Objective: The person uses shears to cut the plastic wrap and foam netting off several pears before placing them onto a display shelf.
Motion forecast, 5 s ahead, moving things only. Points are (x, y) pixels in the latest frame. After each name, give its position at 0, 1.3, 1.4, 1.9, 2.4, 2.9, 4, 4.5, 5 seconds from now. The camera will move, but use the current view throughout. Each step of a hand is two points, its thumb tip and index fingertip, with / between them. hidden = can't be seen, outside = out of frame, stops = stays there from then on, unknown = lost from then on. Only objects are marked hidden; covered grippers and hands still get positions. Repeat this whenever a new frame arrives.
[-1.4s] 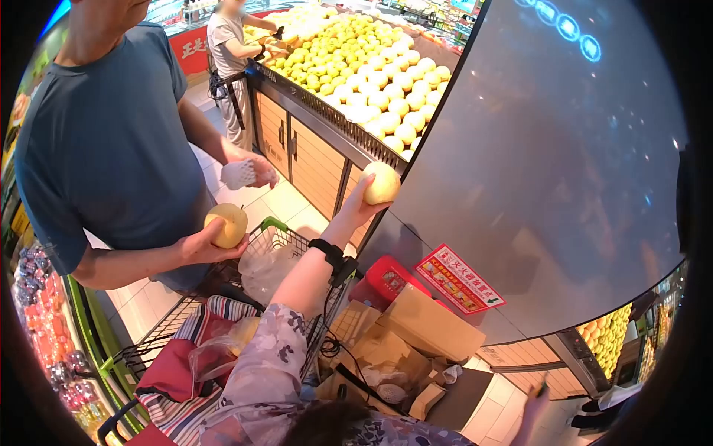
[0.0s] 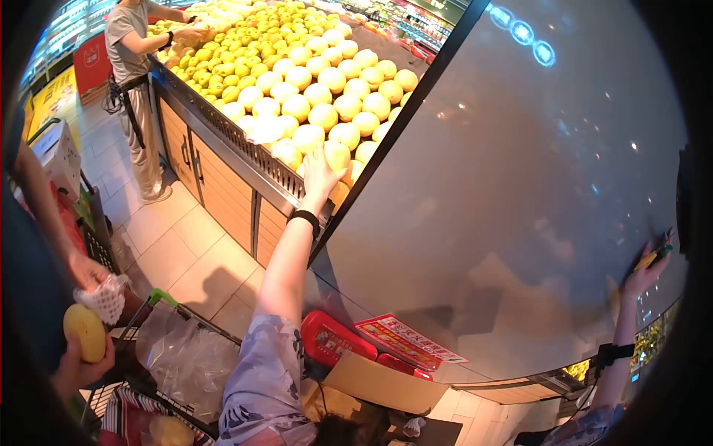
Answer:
yellow and green shears: (653, 255) (552, 393) (467, 437) outside outside outside (412, 443) outside outside
brown cardboard liner sheet: hidden (338, 421) (338, 421) (338, 421) (339, 419) (338, 417) (390, 440) outside outside
left hand: (346, 167)/(322, 142) (398, 429)/(400, 418) (364, 436)/(363, 423) outside/(324, 436) outside/(355, 437) (326, 410)/(303, 402) (350, 427)/(349, 414) (348, 427)/(339, 413) (351, 423)/(336, 411)
right hand: (654, 244)/(670, 235) (542, 395)/(544, 390) (460, 438)/(462, 436) outside outside outside outside/(415, 444) outside outside

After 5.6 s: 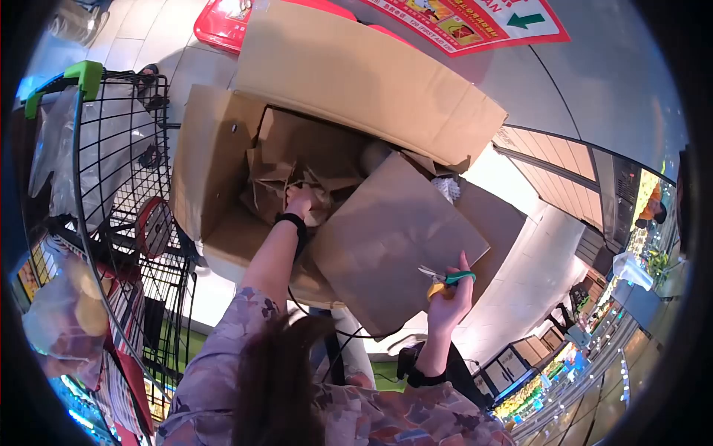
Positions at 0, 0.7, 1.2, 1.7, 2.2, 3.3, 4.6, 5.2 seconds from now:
yellow and green shears: (446, 281) (436, 283) (437, 280) outside hidden hidden hidden hidden
yellow pear: (312, 201) (310, 205) (256, 202) hidden hidden hidden hidden hidden
white foam net: hidden hidden (262, 179) (272, 441) outside outside hidden hidden
brown cardboard liner sheet: (399, 242) (392, 238) (381, 236) (314, 135) stops
left hand: (326, 209)/(302, 185) (320, 212)/(316, 190) (261, 206)/(256, 145) unknown

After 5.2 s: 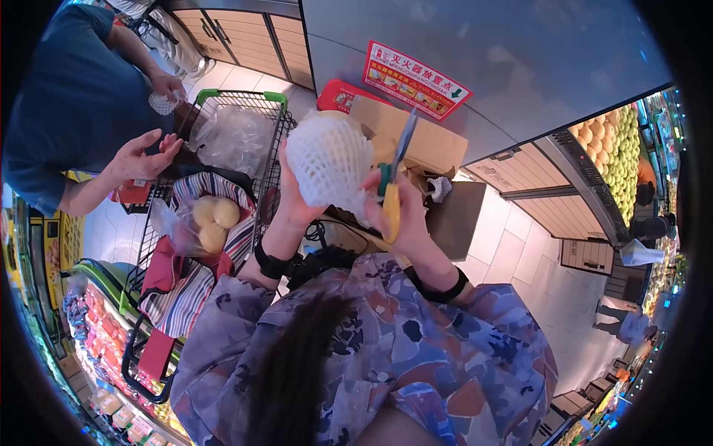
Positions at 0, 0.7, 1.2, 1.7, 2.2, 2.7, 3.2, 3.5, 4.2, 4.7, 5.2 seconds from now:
yellow and green shears: (391, 184) (432, 211) (424, 178) (410, 174) (390, 169) (400, 180) (395, 183) (391, 183) (404, 193) (423, 212) (432, 246)
yellow pear: (329, 155) (313, 157) (272, 139) (181, 162) (166, 167) (151, 169) (132, 163) stops
white foam net: (331, 165) (393, 248) (376, 215) stops
clear plastic wrap with foam net: (164, 101) (164, 101) (164, 101) (164, 101) (164, 101) (164, 101) (157, 142) (171, 128) (165, 82) (322, 144) (371, 202)
left hand: (284, 142)/(334, 129) (275, 145)/(322, 130) (221, 147)/(271, 121) (157, 201)/(166, 168) (149, 204)/(155, 174) (153, 189)/(154, 170) (167, 174)/(168, 166) (183, 145)/(160, 142) (167, 74)/(147, 92) (317, 148)/(313, 128) (379, 214)/(372, 194)
right hand: (367, 205)/(365, 186) (417, 240)/(410, 216) (418, 193)/(429, 189) (402, 181)/(411, 177) (381, 178)/(386, 176) (393, 189)/(399, 188) (391, 193)/(397, 193) (385, 194)/(395, 194) (399, 202)/(407, 201) (420, 219)/(424, 217) (426, 250)/(432, 253)

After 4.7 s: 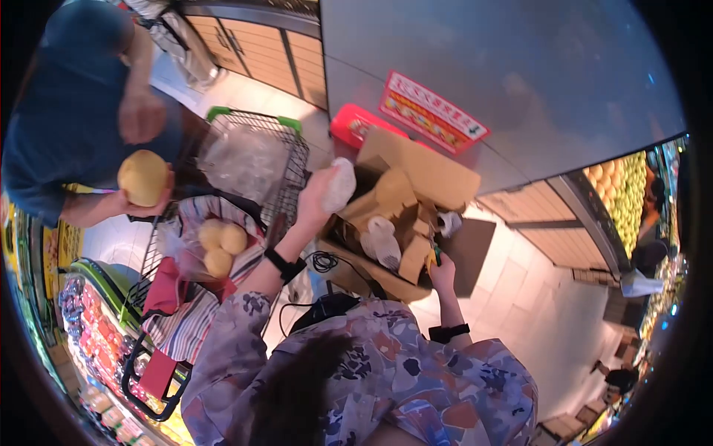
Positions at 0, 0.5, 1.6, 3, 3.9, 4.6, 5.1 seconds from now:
yellow and green shears: (433, 253) (439, 284) (421, 279) (446, 248) (473, 247) (476, 260) (474, 260)
clear plastic wrap with foam net: (339, 185) (380, 234) (392, 219) hidden hidden hidden hidden
brown cardboard liner sheet: (382, 198) (382, 198) (382, 198) (435, 247) (434, 248) (434, 254) (431, 253)
left hand: (334, 192)/(331, 171) (387, 246)/(381, 226) (368, 212)/(366, 211) (415, 262)/(417, 242) (423, 267)/(430, 246) (422, 225)/(425, 215) (419, 223)/(411, 212)
right hand: (430, 260)/(434, 258) (433, 288)/(439, 290) (415, 278)/(418, 282) (443, 257)/(450, 248) (466, 246)/(474, 251) (470, 262)/(477, 263) (469, 260)/(476, 262)

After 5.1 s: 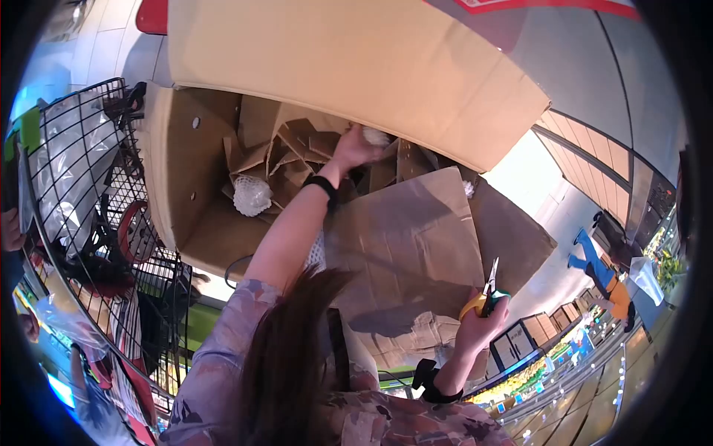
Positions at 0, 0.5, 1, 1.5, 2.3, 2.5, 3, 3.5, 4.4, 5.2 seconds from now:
yellow and green shears: (487, 297) (444, 277) hidden hidden hidden hidden hidden hidden outside outside
pear in foam net and plastic: (373, 136) (176, 250) hidden hidden hidden hidden hidden hidden hidden hidden
brown cardboard liner sheet: (401, 251) (359, 232) (359, 165) stops
left hand: (381, 148)/(365, 120) (196, 224)/(190, 164) unknown
right hand: (476, 292)/(490, 301) (443, 290)/(456, 284) unknown

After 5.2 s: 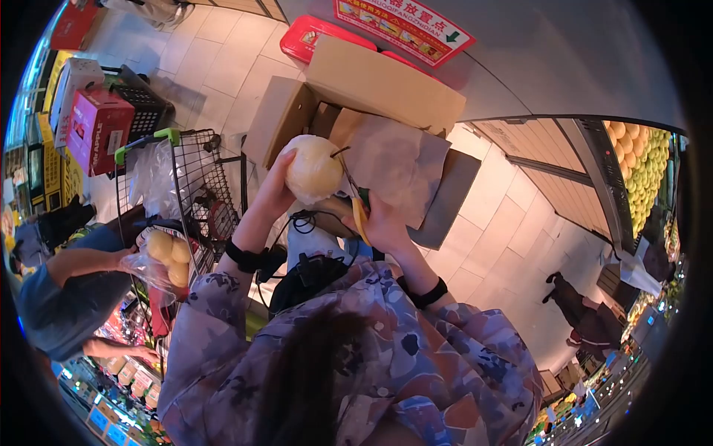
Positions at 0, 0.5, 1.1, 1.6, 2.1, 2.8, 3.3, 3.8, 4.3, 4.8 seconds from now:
yellow and green shears: (356, 203) (349, 191) (343, 200) (342, 194) (431, 203) (450, 180) (403, 167) (282, 118) (268, 133) (268, 131)
pear in foam net and plastic: (312, 168) (311, 166) (309, 166) (315, 174) (281, 180) (311, 238) (307, 295) (232, 282) (175, 270) (153, 285)
large open cardboard box: (362, 151) (362, 151) (362, 151) (362, 151) (361, 149) (356, 148) (338, 140) (261, 127) (254, 137) (242, 131)
left hand: (293, 150)/(310, 146) (294, 149)/(303, 143) (310, 155)/(300, 149) (315, 159)/(316, 161) (266, 171)/(282, 169) (287, 250)/(298, 227) (291, 308)/(292, 286) (223, 296)/(222, 276) (163, 281)/(166, 260) (147, 300)/(148, 281)
right hand: (343, 220)/(365, 204) (337, 204)/(360, 198) (331, 201)/(350, 212) (332, 188)/(343, 213) (411, 198)/(424, 207) (449, 190)/(454, 180) (395, 175)/(404, 163) (281, 130)/(295, 118) (261, 138)/(271, 125) (265, 142)/(277, 129)

